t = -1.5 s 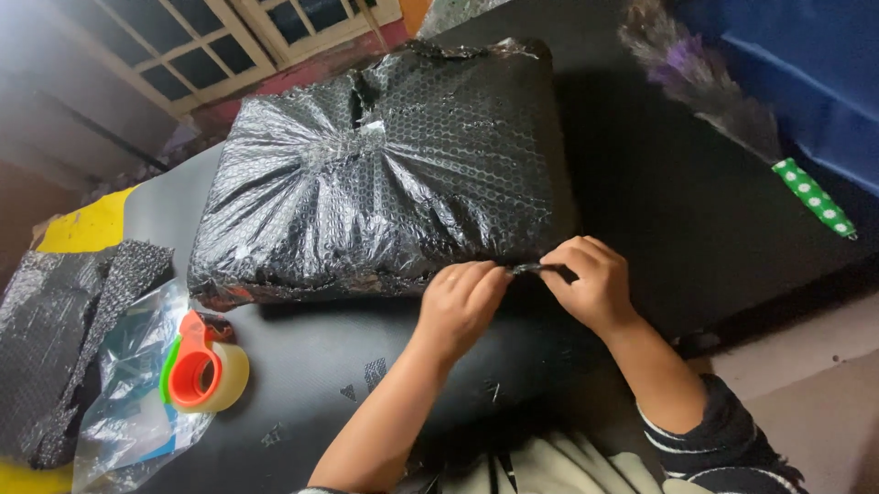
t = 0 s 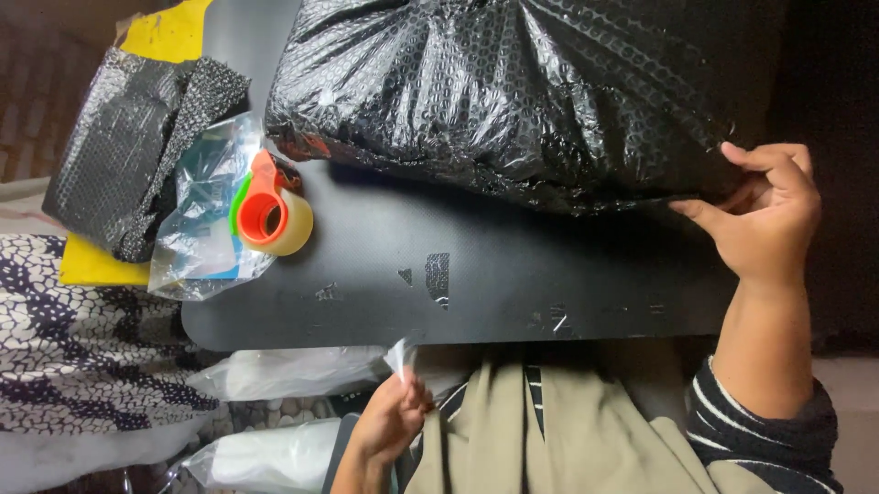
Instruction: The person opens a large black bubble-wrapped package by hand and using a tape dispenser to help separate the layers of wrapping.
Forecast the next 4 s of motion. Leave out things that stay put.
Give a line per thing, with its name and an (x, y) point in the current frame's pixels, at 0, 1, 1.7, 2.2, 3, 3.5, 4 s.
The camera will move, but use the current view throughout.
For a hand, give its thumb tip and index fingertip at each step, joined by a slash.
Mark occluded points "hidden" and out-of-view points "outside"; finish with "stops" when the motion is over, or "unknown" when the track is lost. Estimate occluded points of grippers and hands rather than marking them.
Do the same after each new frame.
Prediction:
large black bubble-wrapped package: (508, 75) (535, 29) (542, 23) (535, 22) (520, 44) (524, 87) (524, 87)
left hand: (412, 385)/(408, 396) (664, 183)/(652, 190) (665, 188)/(671, 160) (469, 76)/(454, 26) (322, 89)/(291, 86) (487, 98)/(446, 6) (458, 94)/outside
right hand: (673, 199)/(725, 153) (671, 204)/(719, 147) (666, 196)/(670, 178) (651, 199)/(654, 157) (650, 235)/(669, 181) unknown

